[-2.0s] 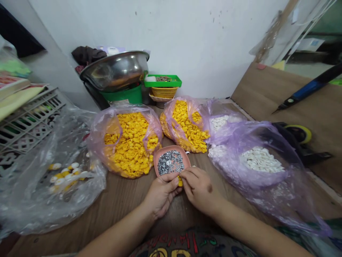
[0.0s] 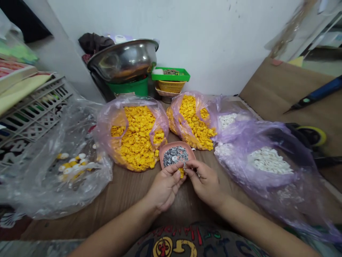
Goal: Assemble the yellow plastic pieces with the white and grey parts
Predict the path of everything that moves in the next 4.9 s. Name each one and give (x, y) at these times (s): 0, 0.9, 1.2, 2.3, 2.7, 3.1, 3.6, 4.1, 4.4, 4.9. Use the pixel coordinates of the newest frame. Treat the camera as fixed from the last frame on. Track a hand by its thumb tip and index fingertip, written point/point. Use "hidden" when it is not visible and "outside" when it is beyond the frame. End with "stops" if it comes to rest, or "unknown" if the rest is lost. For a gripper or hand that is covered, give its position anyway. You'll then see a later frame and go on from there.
yellow plastic shell: (182, 173) (183, 175) (181, 172) (179, 170) (178, 169) (179, 170) (181, 179) (184, 184) (185, 189) (192, 191)
yellow plastic cover piece: hidden hidden hidden (208, 137) (183, 168) (181, 169) (182, 178) (185, 183) (186, 188) (193, 191)
left hand: (184, 172)/(183, 163) (184, 174)/(179, 169) (183, 172)/(180, 162) (183, 172)/(177, 163) (183, 174)/(176, 164) (183, 174)/(177, 165) (186, 185)/(179, 174) (190, 194)/(183, 180) (189, 197)/(186, 183) (193, 204)/(193, 179)
right hand: (189, 168)/(185, 166) (188, 172)/(181, 161) (193, 164)/(186, 151) (205, 138)/(202, 137) (183, 171)/(181, 166) (182, 171)/(179, 168) (182, 187)/(178, 177) (186, 189)/(179, 181) (189, 200)/(176, 189) (188, 191)/(187, 195)

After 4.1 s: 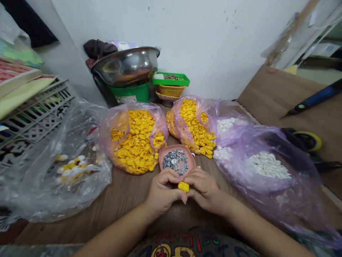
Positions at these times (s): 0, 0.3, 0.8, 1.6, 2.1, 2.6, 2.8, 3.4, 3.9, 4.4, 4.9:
yellow plastic shell: (183, 187) (184, 192) (191, 194) (188, 181) (187, 179) (189, 183) (188, 181) (189, 182) (186, 178) (187, 180) (187, 187)
yellow plastic cover piece: (184, 186) (185, 191) (192, 194) (188, 180) (188, 178) (190, 182) (189, 181) (189, 181) (186, 178) (188, 179) (187, 186)
white perforated plastic disc: hidden hidden hidden hidden hidden (207, 170) (205, 169) (207, 170) (191, 180) (192, 182) (191, 187)
left hand: (190, 197)/(183, 183) (188, 200)/(186, 186) (193, 207)/(193, 182) (193, 183)/(190, 176) (191, 184)/(188, 175) (190, 186)/(190, 180) (189, 186)/(190, 177) (189, 185)/(191, 178) (186, 182)/(188, 176) (189, 183)/(190, 177) (193, 188)/(192, 183)
right hand: (186, 192)/(179, 184) (189, 203)/(175, 192) (188, 194)/(187, 198) (192, 178)/(192, 178) (207, 176)/(201, 171) (210, 170)/(204, 169) (207, 168)/(202, 167) (203, 171)/(200, 166) (190, 183)/(185, 174) (193, 183)/(188, 177) (192, 187)/(197, 190)

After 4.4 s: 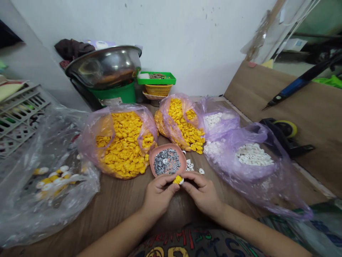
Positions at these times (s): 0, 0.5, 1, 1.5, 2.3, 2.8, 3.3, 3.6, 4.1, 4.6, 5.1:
yellow plastic shell: (177, 180) (177, 187) (179, 181) (181, 184) (179, 185) hidden hidden hidden hidden hidden hidden
yellow plastic cover piece: (178, 179) (178, 186) (180, 181) (182, 184) (180, 185) hidden hidden hidden hidden hidden hidden
white plastic cap: hidden hidden hidden (185, 180) (184, 183) (181, 187) (179, 187) hidden hidden hidden hidden
left hand: (179, 183)/(180, 177) (184, 187)/(182, 183) (184, 184)/(182, 177) (188, 189)/(183, 177) (185, 191)/(177, 179) (182, 185)/(175, 182) (177, 185)/(174, 181) unknown
right hand: (183, 182)/(178, 177) (182, 186)/(188, 188) (236, 151)/(233, 150) (189, 176)/(187, 175) (184, 187)/(183, 179) (177, 199)/(174, 185) (177, 193)/(176, 181) (191, 179)/(188, 179) (172, 169)/(173, 170) (172, 170)/(171, 171) (171, 166)/(168, 165)

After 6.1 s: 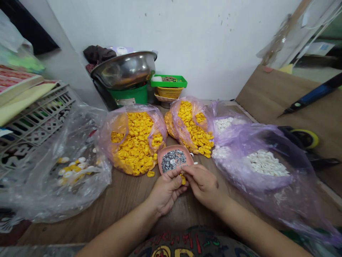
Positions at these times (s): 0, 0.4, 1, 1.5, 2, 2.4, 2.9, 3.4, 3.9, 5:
yellow plastic shell: (183, 180) (183, 181) (180, 174) (180, 175) (180, 175) (181, 176) (180, 177) (181, 177) (181, 181) (187, 187)
yellow plastic cover piece: hidden hidden (206, 159) (206, 159) (203, 163) (184, 175) (178, 176) (179, 176) (179, 180) (188, 184)
left hand: (185, 177)/(185, 169) (183, 176)/(184, 169) (184, 173)/(180, 168) (184, 174)/(180, 169) (183, 175)/(178, 169) (185, 177)/(179, 169) (185, 181)/(178, 172) (185, 180)/(178, 172) (183, 185)/(177, 178) (187, 189)/(191, 181)
right hand: (189, 174)/(180, 170) (188, 178)/(176, 169) (210, 147)/(203, 144) (214, 159)/(202, 157) (205, 163)/(202, 163) (189, 174)/(187, 170) (185, 179)/(180, 177) (184, 178)/(180, 176) (183, 182)/(178, 179) (186, 192)/(185, 191)

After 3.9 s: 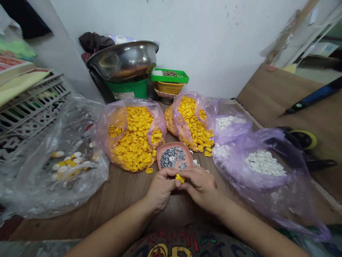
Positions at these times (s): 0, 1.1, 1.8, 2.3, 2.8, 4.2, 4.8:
yellow plastic shell: (180, 178) (186, 185) (188, 194) (183, 175) (183, 175) (181, 176) (186, 177)
yellow plastic cover piece: (181, 178) (190, 183) (194, 190) (188, 171) (189, 172) (189, 173) (195, 175)
white perforated plastic disc: hidden hidden hidden hidden (197, 161) (185, 176) (191, 176)
left hand: (183, 182)/(177, 175) (187, 186)/(190, 179) (189, 208)/(198, 177) (189, 178)/(187, 171) (189, 179)/(185, 171) (189, 179)/(183, 173) (194, 182)/(189, 171)
right hand: (182, 180)/(178, 176) (186, 190)/(184, 189) (184, 195)/(182, 195) (188, 178)/(188, 179) (201, 162)/(195, 164) (227, 162)/(218, 158) (252, 152)/(250, 150)

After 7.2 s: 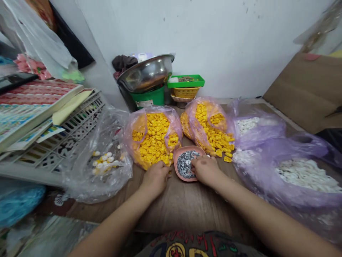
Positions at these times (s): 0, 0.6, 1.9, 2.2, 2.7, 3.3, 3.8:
yellow plastic shell: (169, 170) (170, 172) (198, 179) (199, 182) (200, 181) (198, 177) (198, 176)
yellow plastic cover piece: hidden hidden hidden hidden hidden (230, 142) (213, 154)
left hand: (168, 172)/(171, 170) (169, 173)/(174, 169) (199, 177)/(200, 173) (200, 180)/(199, 180) (200, 179)/(203, 174) (199, 177)/(199, 170) (199, 177)/(199, 170)
right hand: (193, 167)/(193, 167) (192, 166)/(191, 165) (202, 172)/(194, 168) (201, 174)/(192, 167) (207, 177)/(195, 166) (232, 144)/(228, 140) (217, 156)/(214, 152)

